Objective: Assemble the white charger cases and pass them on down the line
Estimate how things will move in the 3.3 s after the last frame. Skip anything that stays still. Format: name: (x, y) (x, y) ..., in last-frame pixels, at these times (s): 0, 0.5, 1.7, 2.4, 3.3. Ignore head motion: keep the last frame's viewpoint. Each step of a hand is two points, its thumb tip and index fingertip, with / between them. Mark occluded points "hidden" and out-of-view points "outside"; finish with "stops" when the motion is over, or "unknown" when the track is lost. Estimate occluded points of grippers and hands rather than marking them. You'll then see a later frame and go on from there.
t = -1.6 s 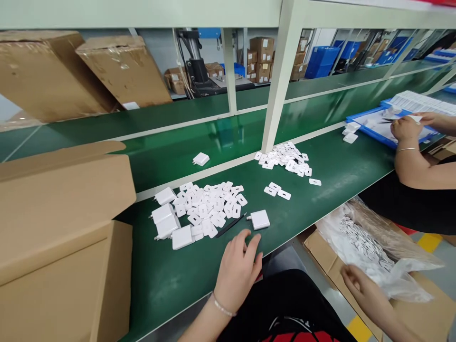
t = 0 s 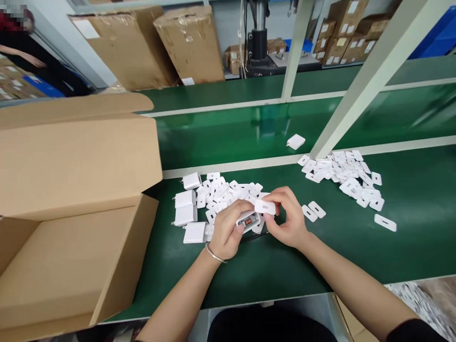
white charger case: (248, 220) (250, 219) (253, 214) (255, 213) (256, 211)
white slotted charger end cap: (265, 207) (251, 223) (257, 222) (257, 218) (257, 217)
left hand: (244, 224)/(256, 212) (242, 217)/(254, 209) (257, 226)/(254, 202) (250, 216)/(264, 205) (256, 221)/(264, 206)
right hand: (265, 213)/(263, 203) (253, 226)/(247, 216) (260, 215)/(253, 203) (260, 206)/(255, 203) (259, 213)/(255, 205)

